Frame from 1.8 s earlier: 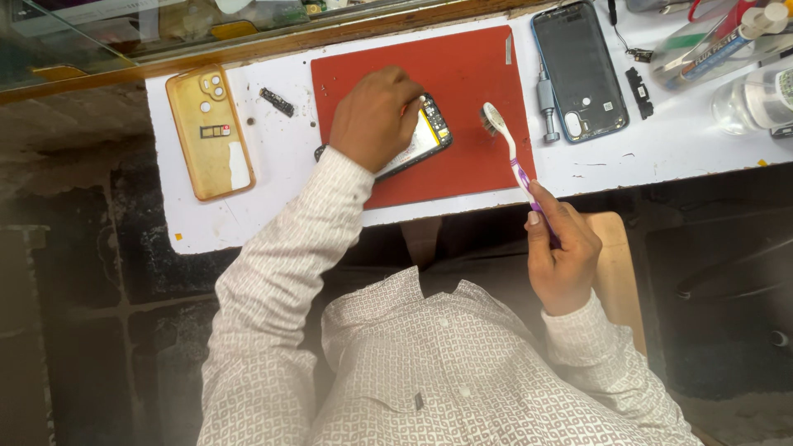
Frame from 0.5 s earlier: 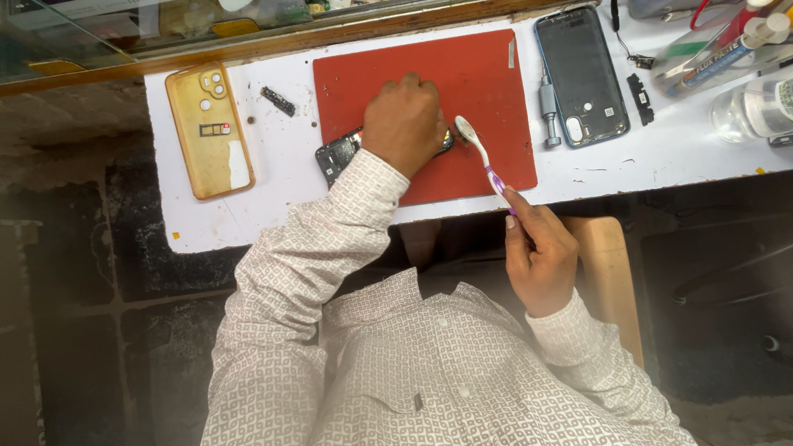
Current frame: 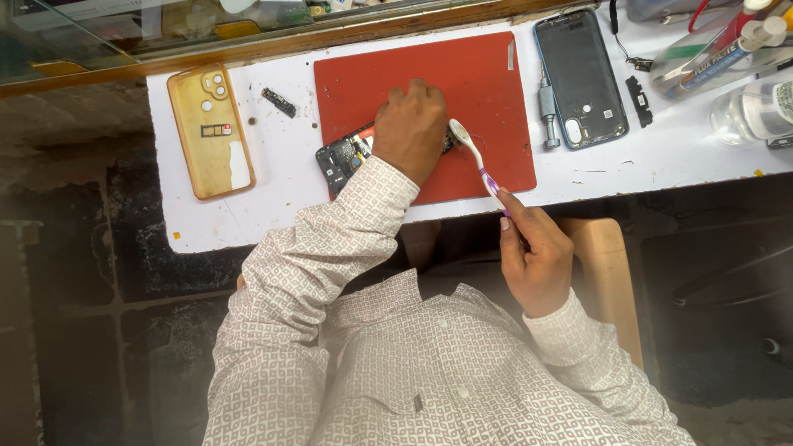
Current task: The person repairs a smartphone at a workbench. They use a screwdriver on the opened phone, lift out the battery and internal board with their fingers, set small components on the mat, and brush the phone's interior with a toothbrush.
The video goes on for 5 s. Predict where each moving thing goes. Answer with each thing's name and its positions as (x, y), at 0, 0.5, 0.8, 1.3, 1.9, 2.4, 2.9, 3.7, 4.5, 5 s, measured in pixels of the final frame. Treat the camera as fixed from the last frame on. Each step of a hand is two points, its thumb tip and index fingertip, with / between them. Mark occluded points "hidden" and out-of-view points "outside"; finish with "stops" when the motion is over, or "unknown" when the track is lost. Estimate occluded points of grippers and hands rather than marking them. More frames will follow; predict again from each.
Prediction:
white and purple toothbrush: (486, 176) (463, 148) (476, 169) (470, 173) (473, 179) (485, 173) (462, 150) (495, 151) (506, 180) (682, 138)
left hand: (428, 115)/(425, 107) (421, 109)/(417, 109) (420, 106)/(416, 107) (417, 106)/(413, 108) (415, 109)/(409, 110) (416, 110)/(410, 112) (417, 109)/(410, 111) (415, 108)/(409, 112) (467, 122)/(456, 116) (203, 84)/(213, 129)
right hand: (508, 218)/(503, 190) (489, 192)/(477, 160) (502, 211)/(489, 179) (496, 217)/(485, 184) (511, 224)/(496, 191) (514, 221)/(501, 188) (488, 193)/(475, 159) (523, 194)/(519, 161) (533, 223)/(522, 197) (685, 192)/(694, 165)

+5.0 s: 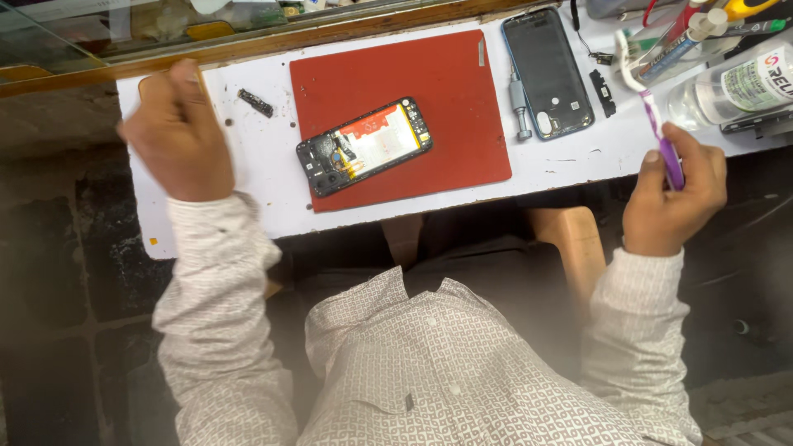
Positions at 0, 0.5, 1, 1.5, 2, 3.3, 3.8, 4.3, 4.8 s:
white and purple toothbrush: (650, 109) (626, 55) (607, 40) stops
small narrow circuit board: (255, 103) (255, 103) (255, 103) (255, 103) (264, 86) (371, 51) (369, 57) (367, 52) (370, 48)
left hand: (179, 66)/(192, 114) (146, 89)/(41, 46) (311, 204)/(307, 203) (378, 245)/(365, 234) (256, 89)/(251, 77) (341, 59)/(342, 40) (339, 62)/(341, 58) (335, 59)/(334, 45) (337, 62)/(337, 43)
right hand: (656, 161)/(663, 134) (632, 103)/(639, 73) (586, 144)/(590, 122) (374, 277)/(370, 234) (426, 238)/(416, 224) (380, 64)/(371, 38) (380, 58)/(376, 40) (382, 61)/(380, 38) (382, 59)/(381, 34)

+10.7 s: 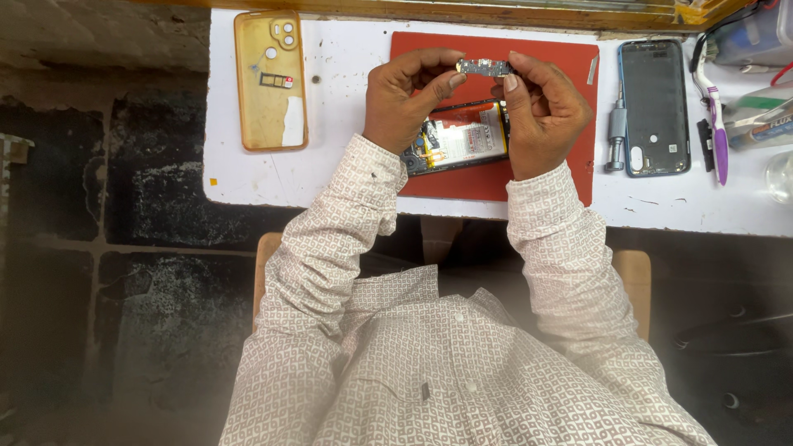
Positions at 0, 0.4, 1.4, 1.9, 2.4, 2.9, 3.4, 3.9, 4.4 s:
opened smartphone with exposed battery: (451, 138) (451, 138) (451, 138) (451, 138) (451, 138) (451, 138) (451, 138) (445, 149) (452, 155)
small narrow circuit board: (484, 67) (482, 69) (485, 70) (485, 70) (489, 71) (481, 70) (574, 65) (537, 80) (508, 90)
left hand: (458, 80)/(457, 58) (457, 81)/(455, 60) (459, 82)/(458, 61) (460, 82)/(459, 61) (461, 83)/(459, 63) (457, 80)/(457, 63) (411, 107)/(402, 83) (408, 199)/(404, 128) (412, 194)/(407, 132)
right hand: (510, 74)/(513, 56) (508, 77)/(511, 60) (511, 78)/(515, 60) (510, 77)/(515, 59) (514, 80)/(539, 45) (505, 78)/(512, 63) (595, 77)/(596, 71) (565, 84)/(567, 81) (543, 95)/(544, 86)

